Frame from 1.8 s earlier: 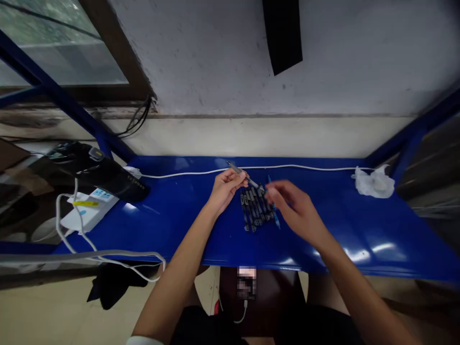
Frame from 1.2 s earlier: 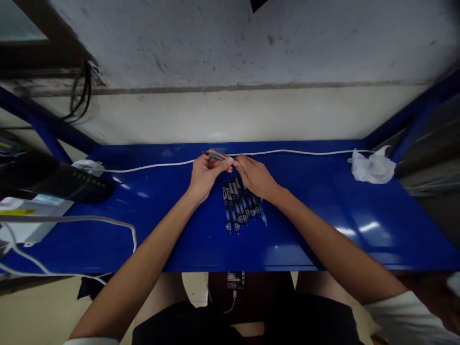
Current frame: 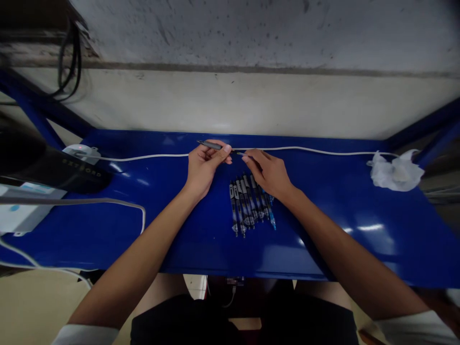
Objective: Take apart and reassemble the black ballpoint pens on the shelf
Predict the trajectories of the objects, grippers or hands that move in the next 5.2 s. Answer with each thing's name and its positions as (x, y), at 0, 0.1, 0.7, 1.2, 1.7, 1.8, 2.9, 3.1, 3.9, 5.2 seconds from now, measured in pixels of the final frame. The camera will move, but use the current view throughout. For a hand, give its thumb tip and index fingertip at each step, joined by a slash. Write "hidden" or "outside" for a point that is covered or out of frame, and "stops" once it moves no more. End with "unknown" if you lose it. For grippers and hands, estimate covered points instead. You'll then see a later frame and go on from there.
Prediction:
black ballpoint pen with grey grip: (226, 149) (229, 151) (236, 158) (225, 148) (222, 146) (223, 147) (224, 147) (228, 149) (238, 159) (243, 157)
left hand: (234, 148)/(228, 148) (238, 152)/(231, 151) (245, 160)/(239, 157) (229, 144)/(226, 146) (224, 140)/(221, 143) (226, 142)/(223, 144) (228, 144)/(226, 145) (234, 148)/(231, 149) (246, 162)/(242, 156) (248, 161)/(243, 154)

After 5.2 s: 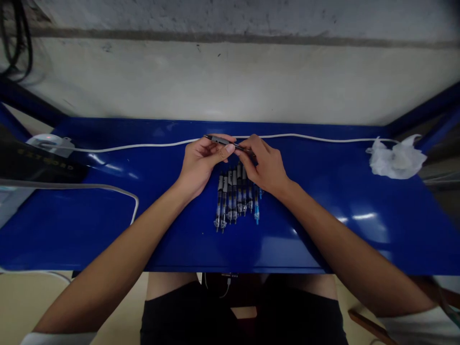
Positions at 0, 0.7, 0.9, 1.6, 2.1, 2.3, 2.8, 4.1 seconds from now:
right hand: (237, 154)/(238, 151) (237, 153)/(235, 151) (235, 154)/(236, 148) (235, 154)/(235, 151) (235, 155)/(237, 148) (237, 153)/(237, 152) (237, 157)/(233, 157) (250, 134)/(253, 142)

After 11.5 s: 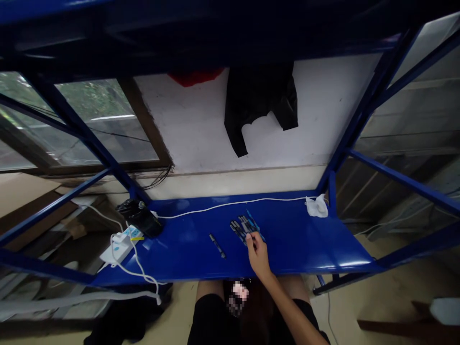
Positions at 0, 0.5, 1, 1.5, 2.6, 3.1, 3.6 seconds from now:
black ballpoint pen with grey grip: (251, 237) (241, 243) (236, 247) (237, 247) (232, 249) stops
right hand: (248, 236)/(247, 243) (242, 246)/(246, 261) (238, 250)/(242, 264) (239, 254)/(237, 257) unknown

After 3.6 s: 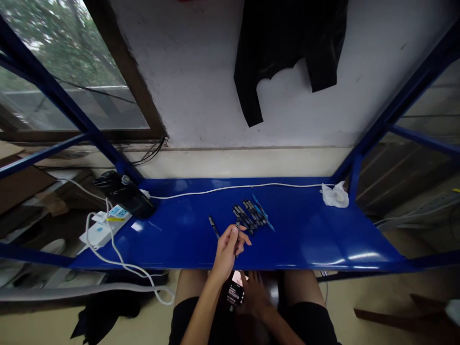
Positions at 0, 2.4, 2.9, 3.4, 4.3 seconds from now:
left hand: (237, 226)/(245, 229) (243, 235)/(246, 232) (237, 230)/(242, 224) (246, 241)/(242, 233) (241, 233)/(240, 233)

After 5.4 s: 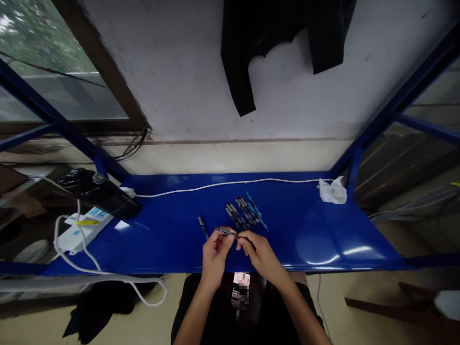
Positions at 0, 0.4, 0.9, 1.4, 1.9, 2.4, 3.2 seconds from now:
black ballpoint pen with grey grip: (234, 235) (234, 235) (231, 234) (228, 232) (225, 232) (234, 235) (228, 234)
left hand: (233, 235)/(232, 232) (232, 236)/(232, 232) (230, 233)/(229, 232) (223, 231)/(223, 229) (218, 229)/(222, 228) (233, 235)/(231, 231) (225, 232)/(223, 229)
right hand: (240, 239)/(236, 246) (239, 239)/(238, 247) (240, 239)/(240, 242) (237, 239)/(230, 235) (237, 239)/(231, 237) (238, 240)/(233, 239) (237, 240)/(237, 240)

